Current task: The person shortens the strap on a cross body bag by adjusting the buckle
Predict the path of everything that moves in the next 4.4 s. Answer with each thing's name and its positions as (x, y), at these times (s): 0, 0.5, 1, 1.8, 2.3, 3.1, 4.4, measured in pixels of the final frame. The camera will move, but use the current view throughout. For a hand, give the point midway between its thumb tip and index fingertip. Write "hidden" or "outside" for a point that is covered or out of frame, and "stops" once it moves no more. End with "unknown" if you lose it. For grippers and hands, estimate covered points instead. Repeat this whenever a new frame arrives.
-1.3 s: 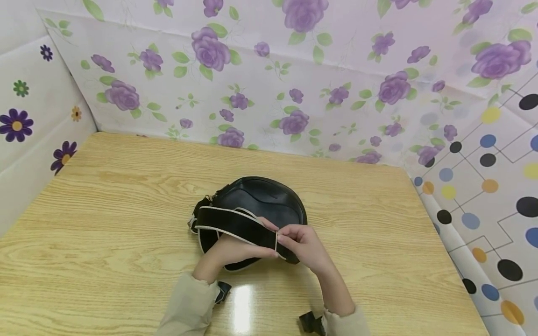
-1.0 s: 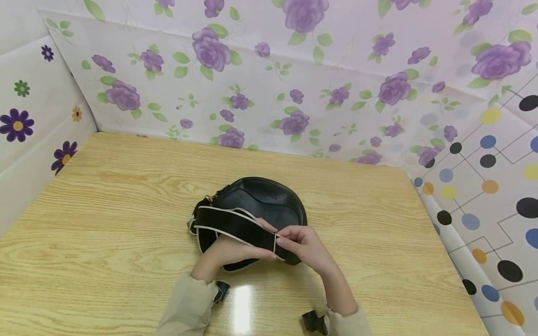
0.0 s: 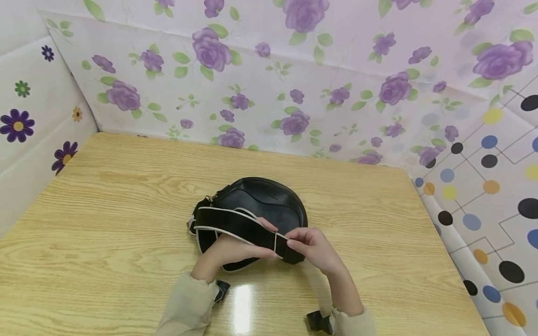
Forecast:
right hand: (281, 240) (278, 241) (280, 242) (279, 252) (281, 253) (277, 252) (262, 241)

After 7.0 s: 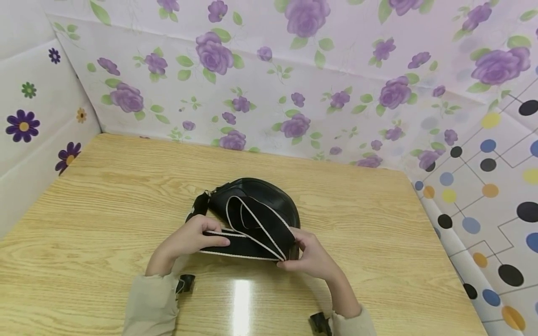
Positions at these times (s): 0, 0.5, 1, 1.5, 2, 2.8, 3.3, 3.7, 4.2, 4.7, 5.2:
left hand: (216, 240) (210, 237) (207, 233) (203, 231) (214, 232) (230, 240) (230, 238) (226, 236) (220, 236) (227, 237) (234, 239)

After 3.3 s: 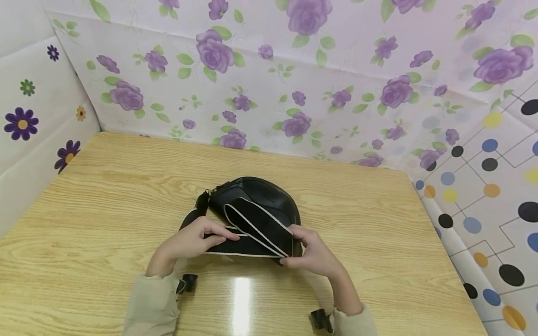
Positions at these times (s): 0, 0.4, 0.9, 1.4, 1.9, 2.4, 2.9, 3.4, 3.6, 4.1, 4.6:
left hand: (231, 237) (227, 236) (221, 236) (228, 236) (234, 238) (238, 239) (234, 240) (228, 239) (226, 239) (222, 240) (218, 238)

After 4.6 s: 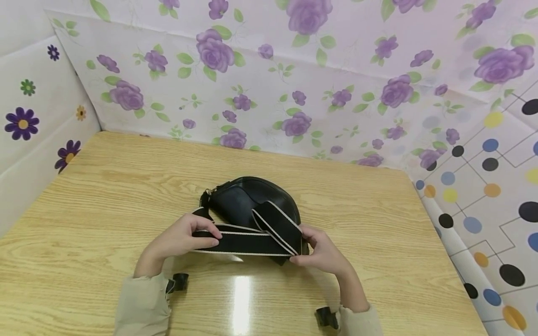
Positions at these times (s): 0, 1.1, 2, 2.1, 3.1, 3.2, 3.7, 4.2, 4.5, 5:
left hand: (218, 238) (224, 240) (246, 244) (245, 244) (227, 242) (227, 242) (219, 243) (227, 243) (231, 252) (243, 248)

